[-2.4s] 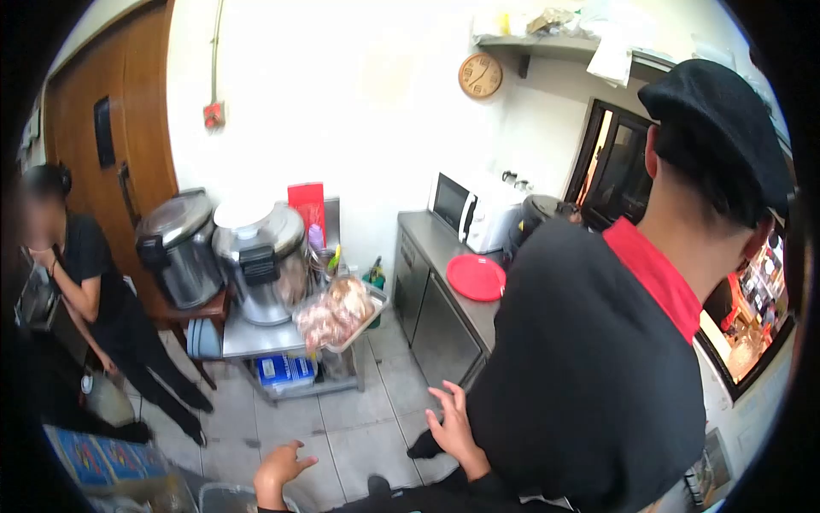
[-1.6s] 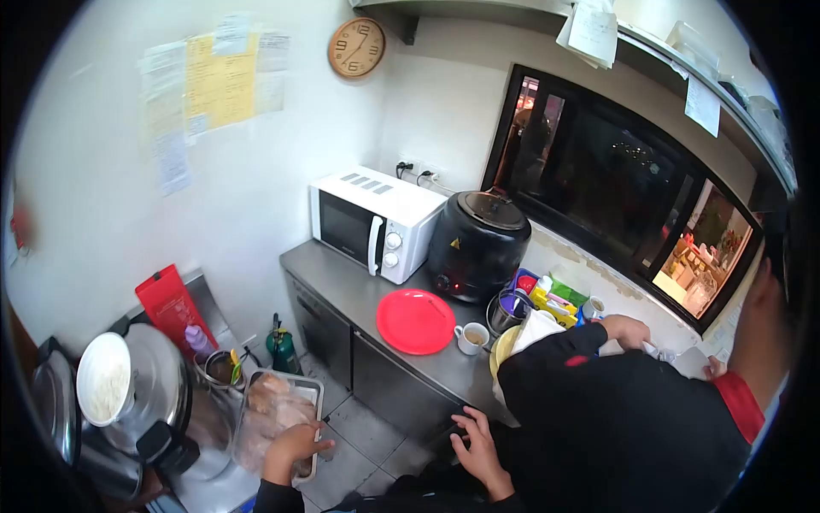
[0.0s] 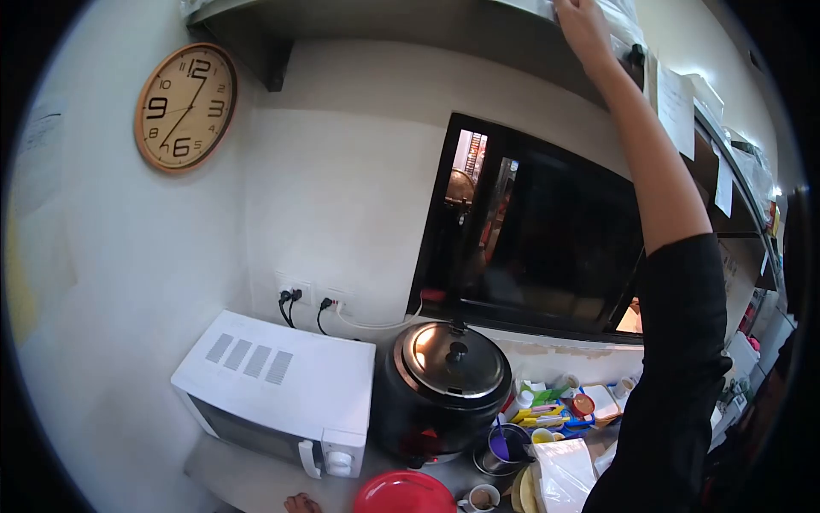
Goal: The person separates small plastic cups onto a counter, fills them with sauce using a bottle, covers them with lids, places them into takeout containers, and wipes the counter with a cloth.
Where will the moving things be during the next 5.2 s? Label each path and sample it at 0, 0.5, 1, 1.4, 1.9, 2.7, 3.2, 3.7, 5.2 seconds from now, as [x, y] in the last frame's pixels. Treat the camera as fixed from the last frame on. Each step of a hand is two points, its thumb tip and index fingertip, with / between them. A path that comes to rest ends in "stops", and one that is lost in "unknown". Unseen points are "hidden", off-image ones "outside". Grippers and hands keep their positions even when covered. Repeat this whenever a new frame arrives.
clear plastic bag: [615, 23] [616, 18] [616, 13] [706, 301] hidden hidden hidden [710, 474] [672, 452]

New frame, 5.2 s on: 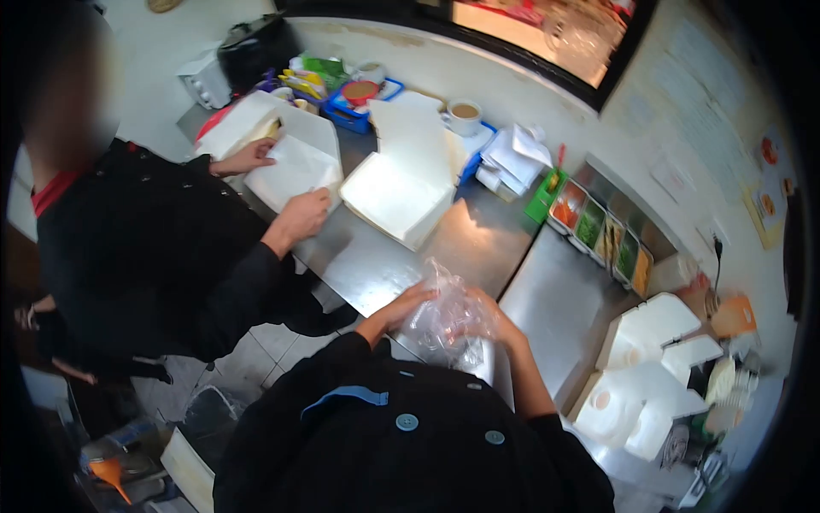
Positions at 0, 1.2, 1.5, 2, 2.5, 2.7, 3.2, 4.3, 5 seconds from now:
clear plastic bag: [446, 314] outside [251, 401] [426, 323] [448, 302] [439, 296] [414, 294] [395, 297] [418, 336]
stack of clear plastic cups: hidden [265, 464] [266, 347] [431, 280] hidden hidden hidden [483, 288] [476, 291]
left hand: [436, 292]/[440, 281] [196, 512]/[152, 511] [243, 414]/[191, 370] [425, 305]/[418, 272] [416, 284]/[415, 290] [385, 276]/[387, 284] [355, 299]/[358, 292] [355, 294]/[362, 294] [412, 368]/[413, 328]
right hand: [452, 338]/[455, 288] [187, 500]/[132, 492] [272, 405]/[225, 363] [425, 334]/[430, 304] [473, 289]/[471, 289] [480, 286]/[483, 282] [486, 260]/[488, 249] [477, 291]/[502, 272] [417, 323]/[419, 312]

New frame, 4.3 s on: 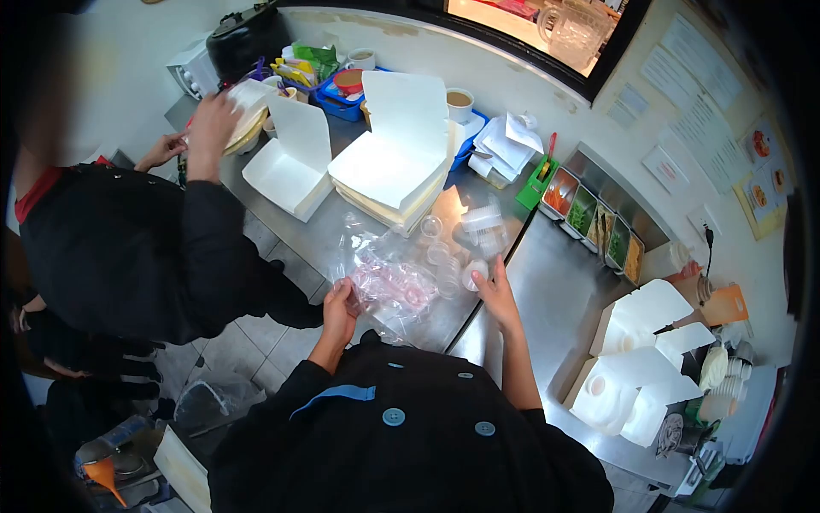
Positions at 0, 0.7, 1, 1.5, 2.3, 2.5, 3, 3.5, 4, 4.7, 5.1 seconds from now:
clear plastic bag: [388, 282] [413, 321] [330, 376] [225, 408] [164, 383] [176, 400] hidden hidden hidden hidden hidden
left hand: [348, 280]/[355, 280] [408, 353]/[409, 311] [344, 387]/[329, 357] [218, 412]/[213, 400] [148, 416]/[160, 414] [149, 406]/[153, 401] [162, 408]/[169, 404] [139, 407]/[140, 402] [90, 460]/[107, 454] [290, 501]/[364, 472] [448, 282]/[456, 257]
right hand: [471, 275]/[495, 257] [412, 308]/[413, 296] [323, 362]/[316, 361] [228, 412]/[219, 404] [159, 377]/[159, 378] [173, 399]/[172, 397] [169, 463]/[167, 464] [190, 390]/[188, 389] [273, 359]/[275, 358] [456, 283]/[453, 275] [486, 285]/[485, 272]

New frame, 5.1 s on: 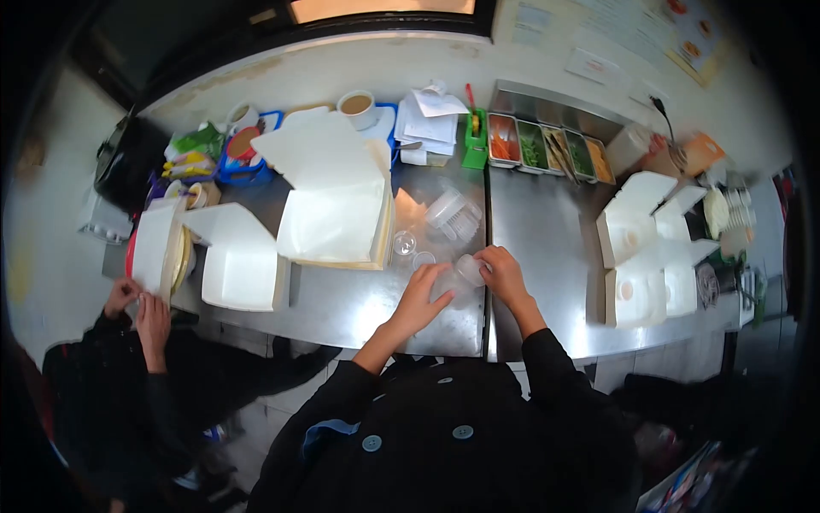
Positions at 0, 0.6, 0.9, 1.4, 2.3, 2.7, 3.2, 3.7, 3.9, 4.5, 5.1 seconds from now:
stack of clear plastic cups: [466, 271] [462, 292] [483, 264] [510, 306] [514, 316] [501, 292] [510, 253] [502, 276] [527, 274] [543, 282] [555, 257]
small clear plastic cup: hidden hidden hidden hidden hidden hidden [459, 282] [487, 281] [497, 280] [508, 304] [518, 325]
left hand: [452, 293]/[446, 266] [477, 313]/[477, 261] [509, 288]/[491, 229] [533, 328]/[531, 265] [525, 332]/[537, 279] [519, 313]/[519, 260] [476, 293]/[458, 267] [501, 302]/[497, 258] [510, 300]/[509, 264] [524, 311]/[523, 276] [533, 308]/[535, 281]
right hand: [484, 269]/[478, 259] [514, 272]/[496, 270] unknown

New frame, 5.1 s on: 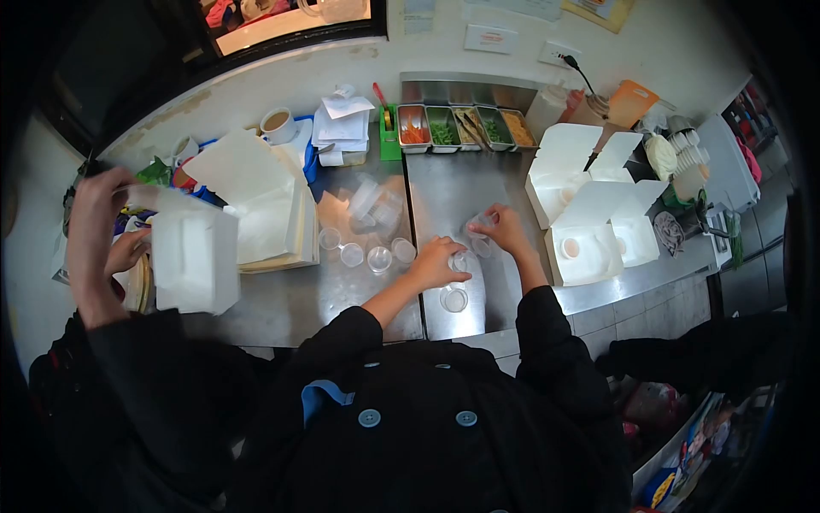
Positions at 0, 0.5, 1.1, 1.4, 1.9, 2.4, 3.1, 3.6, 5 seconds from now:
squeeze bottle of dark sauce: [588, 112] [588, 112] [588, 112] [588, 112] [588, 112] [594, 108] [715, 187] [629, 259] [588, 285]
small clear plastic cup: hidden [490, 215] [490, 215] [490, 215] [490, 215] [490, 215] [490, 215] [491, 215] [528, 245]
small clear plastic cup: [459, 262] [444, 234] stops
left hand: [464, 279]/[463, 252] [453, 248]/[442, 219] [423, 252]/[420, 230] [442, 256]/[441, 236] [480, 241]/[474, 224] [458, 242]/[448, 225] [659, 286]/[654, 201] [494, 234]/[477, 206] [517, 246]/[511, 249]
right hand: [469, 230]/[487, 216] [466, 262]/[480, 235] unknown

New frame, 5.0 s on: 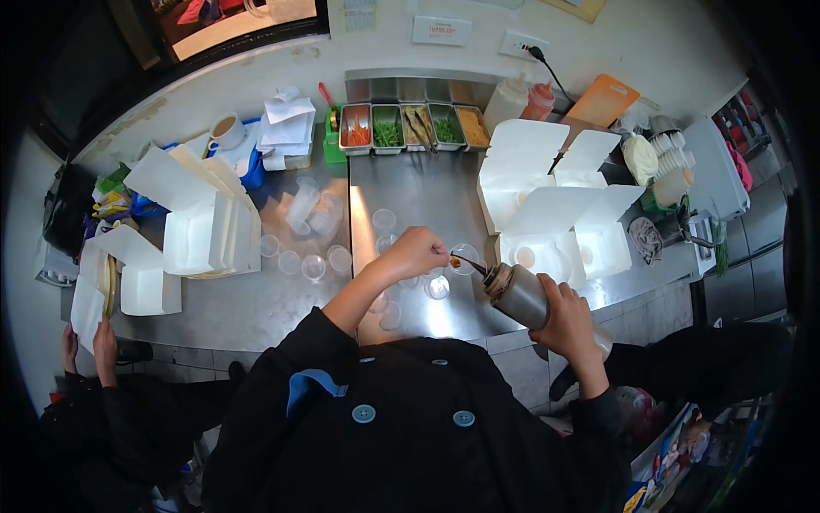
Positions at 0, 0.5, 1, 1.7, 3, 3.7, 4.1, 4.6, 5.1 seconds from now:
squeeze bottle of dark sauce: [536, 304] [539, 306] [541, 306] [538, 307] [471, 311] [468, 315] [474, 315] [484, 319] [489, 320]
small clear plastic cup: [461, 259] [457, 258] [454, 254] [452, 253] [445, 244] stops
left hand: [447, 261]/[442, 263] [441, 257]/[439, 260] [438, 256]/[434, 258] [439, 254]/[433, 257] [432, 237]/[423, 236] [401, 272]/[403, 264] stops
right hand: [538, 329]/[543, 277] [544, 329]/[545, 280] [546, 330]/[548, 282] [541, 331]/[546, 284] [473, 341]/[484, 294] [474, 344]/[479, 298] [480, 345]/[485, 298] [489, 341]/[492, 295] [492, 341]/[495, 297]

